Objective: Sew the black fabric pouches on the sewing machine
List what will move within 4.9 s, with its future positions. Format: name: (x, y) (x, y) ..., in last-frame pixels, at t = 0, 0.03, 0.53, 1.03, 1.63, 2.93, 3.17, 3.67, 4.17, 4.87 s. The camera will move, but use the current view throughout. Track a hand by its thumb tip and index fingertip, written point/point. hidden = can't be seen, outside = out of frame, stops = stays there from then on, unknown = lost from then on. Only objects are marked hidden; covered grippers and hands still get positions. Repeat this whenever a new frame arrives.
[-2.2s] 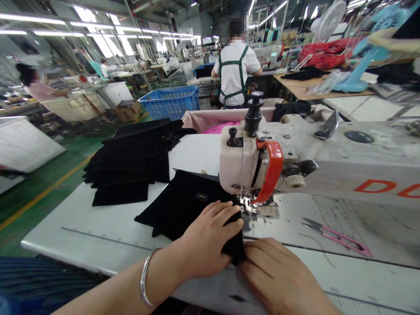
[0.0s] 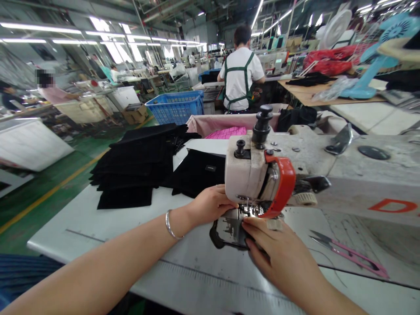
black fabric zipper pouch: (205, 177) (205, 177) (199, 177) (188, 194) (216, 276) (203, 275) stops
left hand: (236, 206)/(238, 209) (236, 205)/(239, 208) (226, 207)/(242, 206) (217, 219)/(239, 209) (224, 234)/(242, 223) outside outside outside outside outside
right hand: (252, 239)/(242, 227) (252, 239)/(242, 227) (266, 228)/(259, 223) (266, 230)/(262, 229) (257, 245)/(243, 235) outside outside outside outside unknown

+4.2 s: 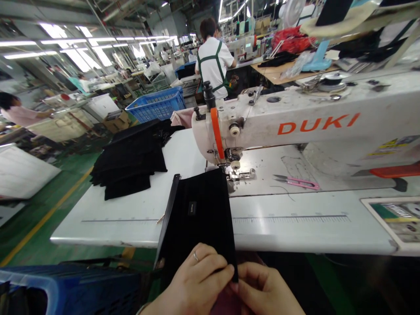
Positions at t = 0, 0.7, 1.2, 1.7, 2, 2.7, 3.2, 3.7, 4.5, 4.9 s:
black fabric zipper pouch: (199, 219) (199, 218) (198, 199) (200, 180) (199, 171) (198, 153) (195, 153) (186, 165) (192, 210) (192, 208)
left hand: (227, 281)/(237, 271) (227, 275)/(232, 279) (227, 242)/(228, 245) (222, 218)/(230, 216) (221, 202)/(228, 202) (220, 173)/(225, 176) (220, 173)/(224, 175) (214, 179)/(221, 177) (220, 192)/(226, 179) (233, 242)/(231, 214)

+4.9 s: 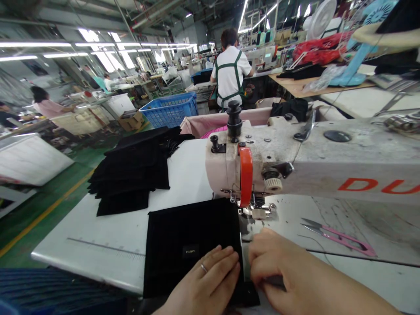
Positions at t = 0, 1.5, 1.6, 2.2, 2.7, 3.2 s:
black fabric zipper pouch: (192, 249) (200, 183) (199, 190) (198, 189) (197, 186) (197, 186)
left hand: outside/(243, 267) (224, 220)/(232, 216) (229, 223)/(236, 221) (235, 217)/(239, 219) (234, 208)/(235, 211) (233, 207)/(236, 210)
right hand: (263, 272)/(262, 294) (257, 218)/(261, 224) (254, 221)/(260, 227) (252, 226)/(243, 223) (251, 221)/(240, 210) (251, 221)/(241, 215)

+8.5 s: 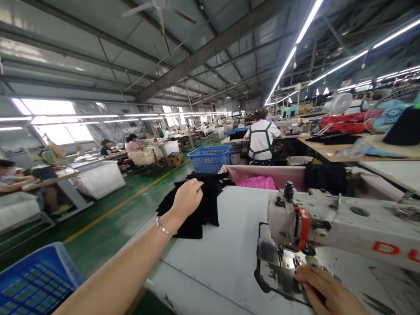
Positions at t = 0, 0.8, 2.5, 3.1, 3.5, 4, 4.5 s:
black fabric zipper pouch: (192, 197) (234, 284) outside (241, 274) (245, 278) stops
left hand: (206, 191)/(208, 187) (254, 273)/(250, 255) (254, 300)/(250, 308) unknown
right hand: (304, 286)/(296, 277) outside outside (286, 286)/(278, 287) (296, 291)/(279, 281) (297, 296)/(281, 287) (297, 296)/(281, 288)

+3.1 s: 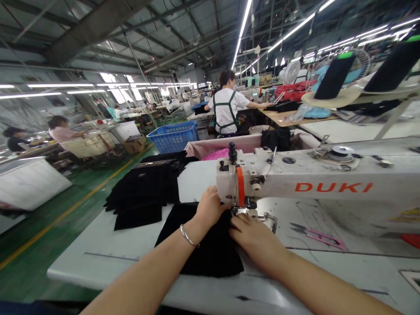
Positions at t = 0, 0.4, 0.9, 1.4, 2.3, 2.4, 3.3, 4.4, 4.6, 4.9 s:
black fabric zipper pouch: (200, 241) (204, 243) (205, 244) (205, 243) (201, 230) (199, 231) (205, 238) (202, 235) (202, 230) (203, 225)
right hand: (238, 237)/(232, 240) (245, 238)/(232, 235) (245, 242)/(233, 239) (245, 242)/(234, 240) (252, 223)/(250, 221) (253, 232)/(251, 233) (256, 276)/(247, 281) unknown

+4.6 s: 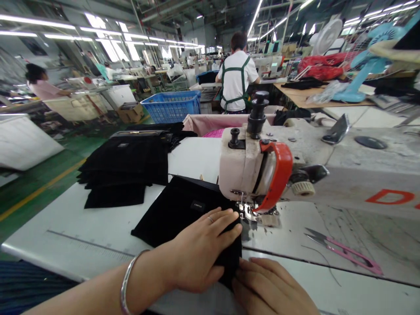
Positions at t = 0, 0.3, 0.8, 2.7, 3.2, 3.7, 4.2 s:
black fabric zipper pouch: (190, 222) (192, 217) (195, 217) (195, 178) (193, 177) (179, 192) (184, 248)
left hand: (218, 267)/(244, 231) (219, 262)/(244, 227) (224, 287)/(240, 278) (231, 208)/(236, 213) (234, 206)/(235, 206) (212, 220)/(228, 212) (221, 252)/(232, 242)

